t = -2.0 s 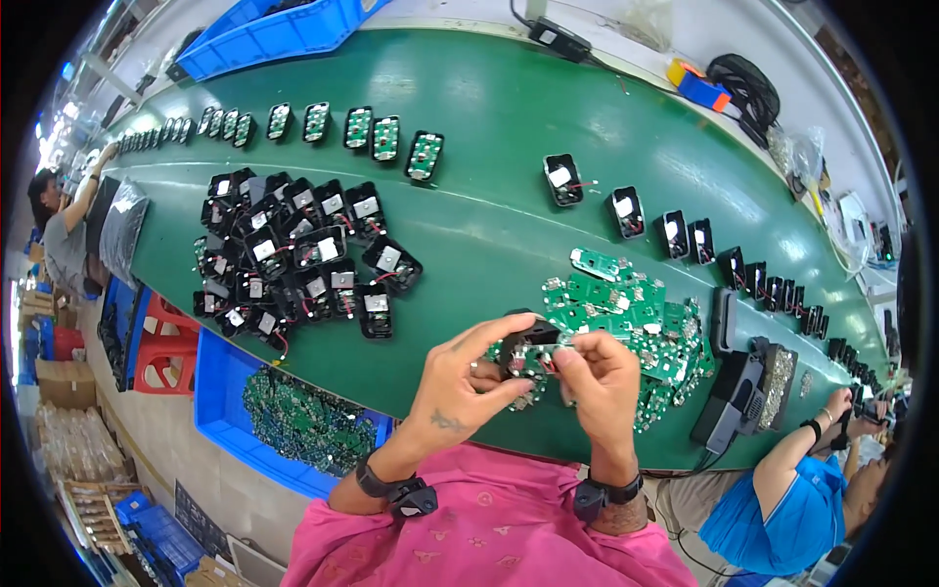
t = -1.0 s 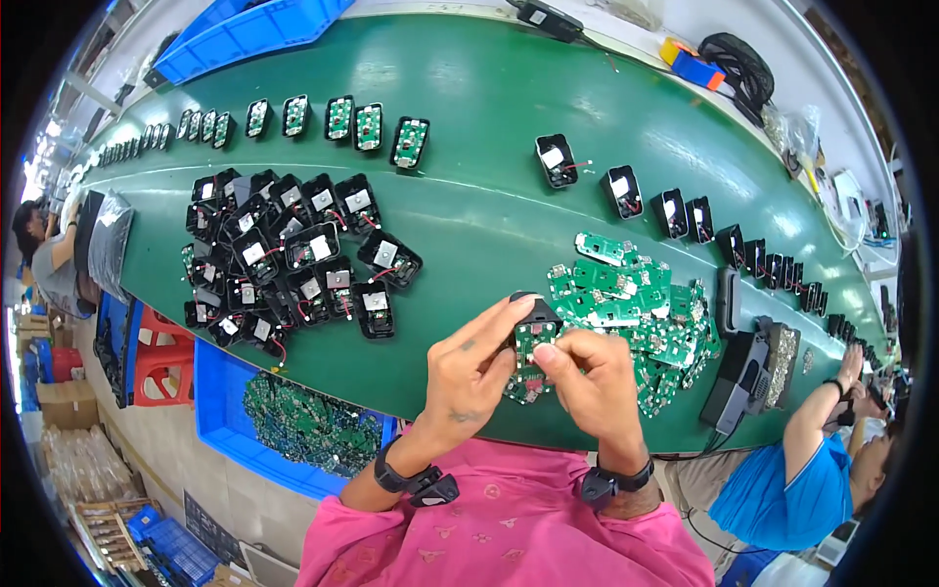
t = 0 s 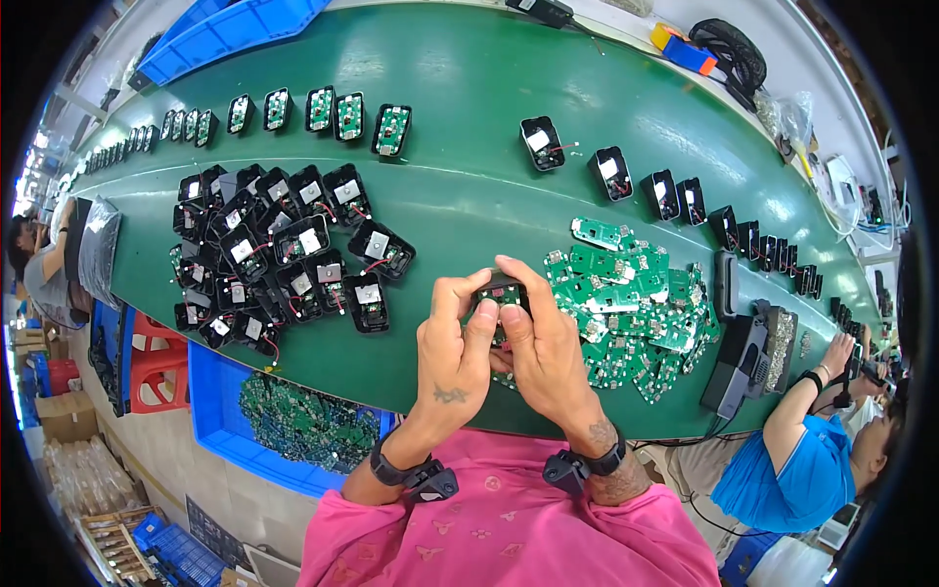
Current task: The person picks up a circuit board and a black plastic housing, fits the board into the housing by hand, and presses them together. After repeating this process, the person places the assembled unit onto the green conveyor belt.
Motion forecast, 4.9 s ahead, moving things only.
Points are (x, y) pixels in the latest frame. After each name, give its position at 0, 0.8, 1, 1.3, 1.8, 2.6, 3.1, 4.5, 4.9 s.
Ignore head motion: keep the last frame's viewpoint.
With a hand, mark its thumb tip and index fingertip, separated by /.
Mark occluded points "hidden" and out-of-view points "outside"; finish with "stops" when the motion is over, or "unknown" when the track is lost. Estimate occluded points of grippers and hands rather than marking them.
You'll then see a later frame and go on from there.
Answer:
black plastic housing: (500, 301) (528, 281) (609, 220) (501, 133) (518, 117) stops
green circuit board: (499, 305) (526, 287) (610, 214) (501, 133) (519, 116) stops
black plastic housing: (541, 144) (541, 144) (541, 144) (541, 144) (557, 132) (568, 291) (567, 295) (595, 312) (584, 306)
left hand: (486, 302)/(482, 279) (505, 272)/(497, 247) (516, 172)/(512, 154) (461, 109)/(456, 106) (539, 172)/(537, 122) (535, 328)/(567, 289) (538, 330)/(572, 288) (561, 337)/(549, 281) (542, 338)/(531, 279)
right hand: (510, 305)/(502, 264) (523, 268)/(515, 232) (536, 177)/(526, 152) (595, 233)/(594, 200) (565, 330)/(571, 304) (575, 315)/(567, 290) (573, 315)/(568, 296) (568, 324)/(563, 314) (574, 338)/(579, 337)

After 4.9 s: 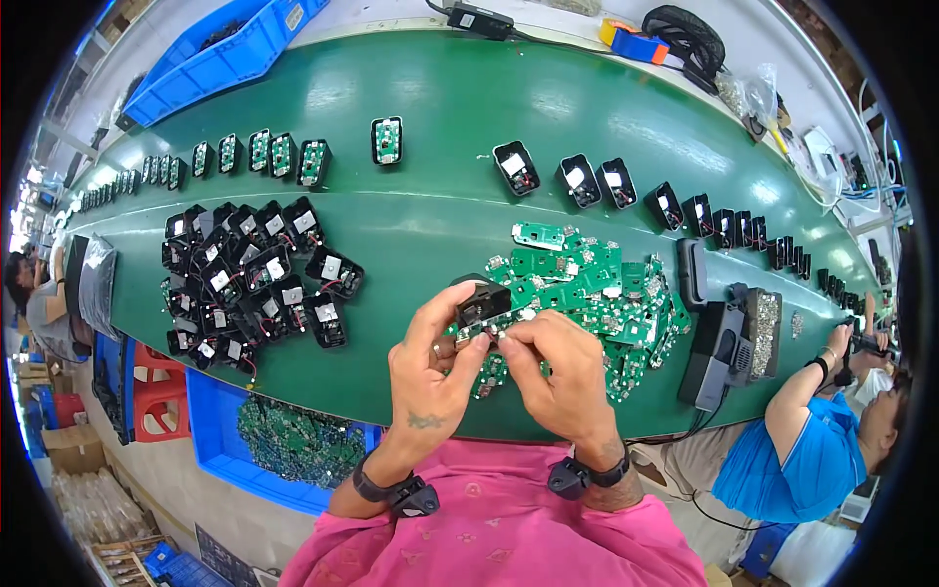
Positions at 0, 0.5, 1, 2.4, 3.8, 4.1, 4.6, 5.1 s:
black plastic housing: (481, 302) (482, 313) (461, 310) (475, 313) (421, 304) (382, 243) (394, 146) (394, 146)
green circuit board: (494, 324) (491, 335) (462, 328) (482, 350) (424, 310) (384, 246) (394, 145) (394, 145)
black plastic housing: (515, 167) (515, 167) (515, 167) (515, 167) (515, 167) (515, 167) (427, 229) (356, 286)
left hand: (481, 342)/(462, 286) (477, 355)/(481, 304) (467, 343)/(448, 289) (461, 344)/(473, 302) (425, 309)/(421, 289) (383, 252)/(378, 228) (366, 300)/(356, 265) (414, 344)/(380, 268)
right hand: (510, 340)/(514, 338) (502, 358)/(512, 358) (488, 345)/(497, 342) (488, 347)/(506, 367) (439, 300)/(431, 268) (414, 242)/(405, 216) (442, 142)/(469, 115) (399, 320)/(416, 257)

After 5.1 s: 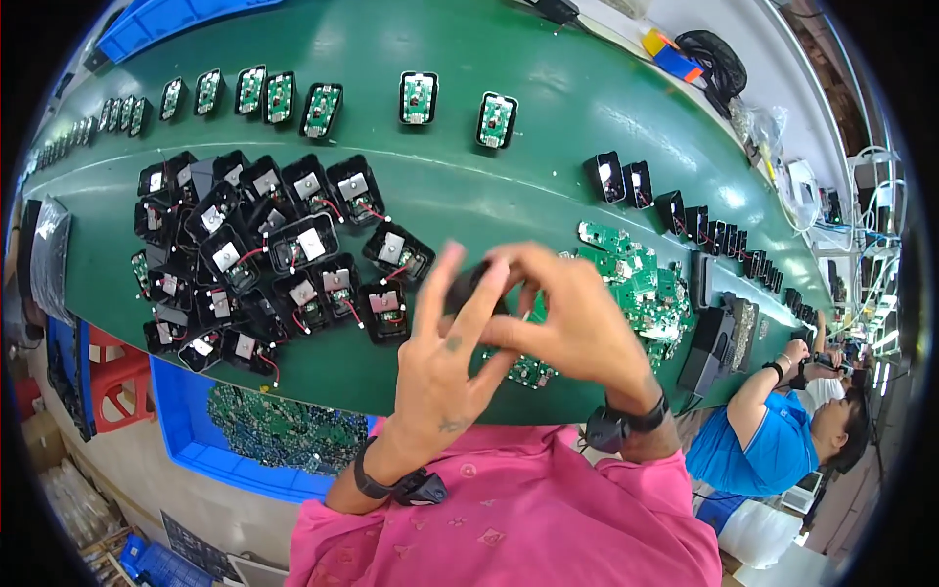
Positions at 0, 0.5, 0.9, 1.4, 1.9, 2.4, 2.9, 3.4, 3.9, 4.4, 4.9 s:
black plastic housing: (477, 289) (439, 311) (459, 307) (501, 311) (513, 309) (506, 298) (529, 299) (522, 303) (507, 292) (522, 306) (519, 298)
green circuit board: hidden (501, 343) (516, 345) (527, 329) (523, 336) (536, 322) (567, 310) (548, 313) (529, 315) (529, 331) (533, 319)
left hand: (502, 344)/(488, 265) (473, 350)/(477, 345) (487, 345)/(504, 336) (528, 355)/(504, 278) (527, 339)/(514, 281) (520, 338)/(517, 285) (526, 337)/(573, 296) (516, 339)/(559, 294) (513, 326)/(519, 267) (513, 343)/(541, 285) (516, 334)/(542, 280)
right hand: (492, 319)/(502, 249) (514, 344)/(531, 319) (541, 328)/(549, 316) (536, 324)/(548, 315) (531, 345)/(527, 332) (544, 340)/(548, 333) (552, 338)/(551, 333) (540, 343)/(540, 339) (537, 332)/(543, 328) (542, 350)/(545, 341) (533, 342)/(537, 336)

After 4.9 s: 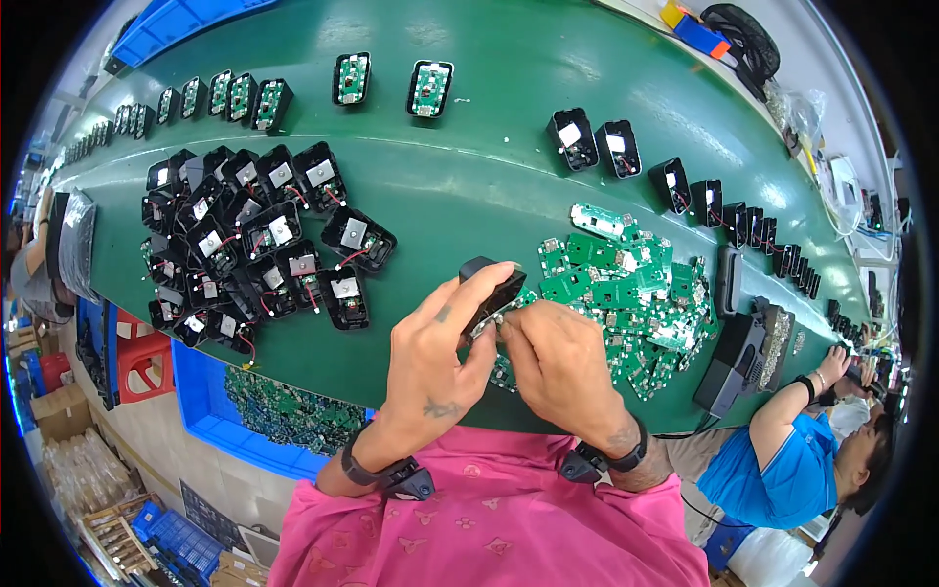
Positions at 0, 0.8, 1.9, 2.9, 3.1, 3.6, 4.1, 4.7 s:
black plastic housing: (491, 289) (545, 270) (530, 265) (488, 139) (462, 90) (444, 101) stops
green circuit board: (502, 313) (576, 285) (530, 272) (490, 137) (462, 90) (444, 100) stops
black plastic housing: (574, 139) (574, 139) (574, 139) (574, 139) (574, 139) (540, 139) (453, 301) (454, 318)
green circuit board: hidden hidden hidden (514, 319) (514, 319) (514, 319) (512, 321) (491, 340)
left hand: (485, 329)/(509, 269) (516, 322)/(529, 253) (499, 281)/(497, 239) (447, 197)/(423, 150) (482, 284)/(471, 235) (480, 314)/(453, 248) (465, 322)/(480, 292) (477, 322)/(480, 270)
right hand: (505, 339)/(510, 333) (555, 305)/(555, 314) (521, 282)/(524, 246) (486, 138)/(485, 115) (464, 91)/(482, 94) (539, 154)/(556, 122) (533, 334)/(520, 294) (504, 332)/(496, 339)

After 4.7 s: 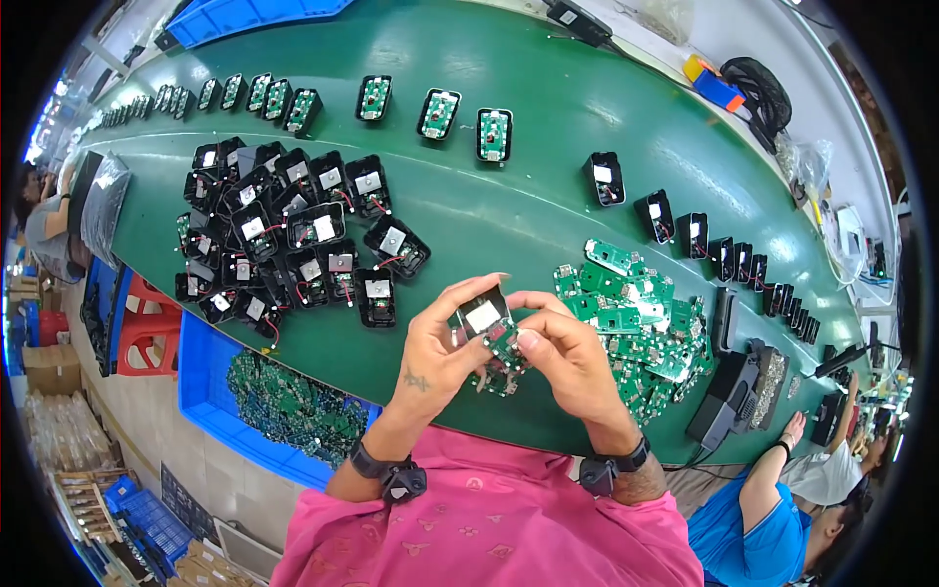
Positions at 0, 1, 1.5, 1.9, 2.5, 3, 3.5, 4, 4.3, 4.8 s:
black plastic housing: (484, 314) (491, 316) (489, 314) (494, 329) (509, 316) (522, 331) (508, 315) (524, 321) (523, 316) (518, 310)
green circuit board: (506, 349) (553, 325) (528, 335) (519, 332) (524, 330) (515, 333) (517, 322) (529, 334) (521, 344) (523, 320)
left hand: (494, 333)/(502, 288) (510, 345)/(513, 338) (508, 339)/(508, 332) (522, 360)/(494, 270) (522, 352)/(510, 280) (526, 346)/(523, 298) (509, 334)/(497, 275) (515, 344)/(521, 282) (515, 344)/(529, 283) (523, 343)/(516, 278)
right hand: (519, 343)/(510, 350) (572, 321)/(552, 324) (543, 339)/(540, 315) (538, 333)/(540, 299) (539, 338)/(546, 314) (529, 339)/(527, 326) (539, 333)/(544, 336) (540, 345)/(546, 347) (535, 342)/(543, 343) (556, 316)/(559, 311)

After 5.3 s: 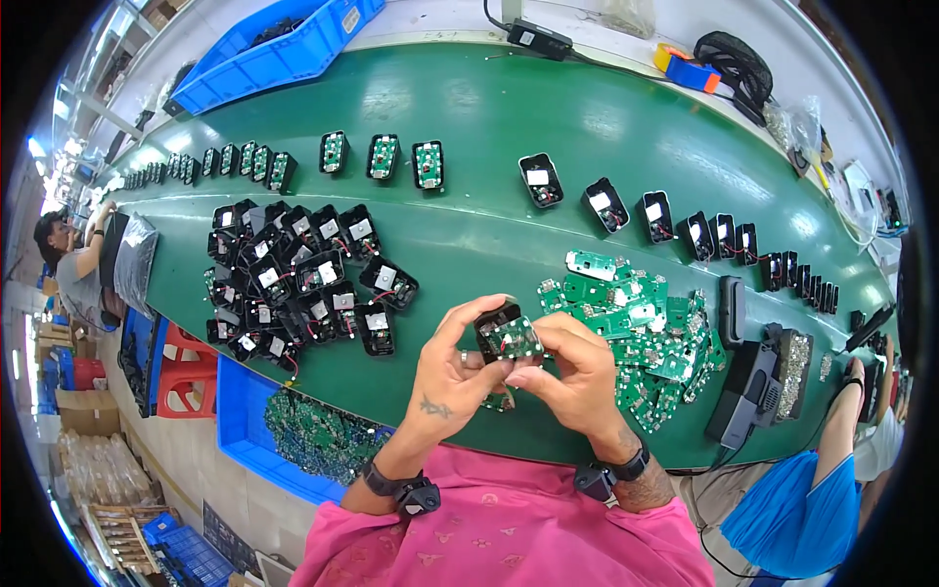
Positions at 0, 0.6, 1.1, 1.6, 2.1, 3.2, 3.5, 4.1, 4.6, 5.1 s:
black plastic housing: (500, 329) (518, 334) (513, 333) (510, 330) (522, 301) (450, 176) stops
green circuit board: (519, 339) (518, 366) (514, 349) (510, 335) (520, 302) (451, 174) stops
black plastic housing: (540, 181) (540, 181) (540, 181) (540, 181) (540, 181) (577, 247) (557, 309) (536, 318) (532, 320) (542, 302)
green circuit board: hidden hidden hidden hidden hidden (579, 317) (555, 341) (548, 334) (565, 317) (527, 324)
left hand: (505, 366)/(498, 300) (503, 356)/(519, 301) (497, 365)/(508, 304) (503, 328)/(509, 302) (505, 294)/(511, 267) (551, 267)/(568, 200) (528, 358)/(552, 313) (523, 339)/(525, 335) (522, 336)/(526, 330) (530, 350)/(514, 289)
right hand: (519, 363)/(522, 348) (527, 362)/(543, 377) (524, 340)/(537, 351) (523, 328)/(528, 307) (530, 300)/(528, 258) (576, 328)/(580, 276) (554, 361)/(545, 325) (562, 334)/(557, 315) (576, 327)/(573, 291) (536, 342)/(543, 306)

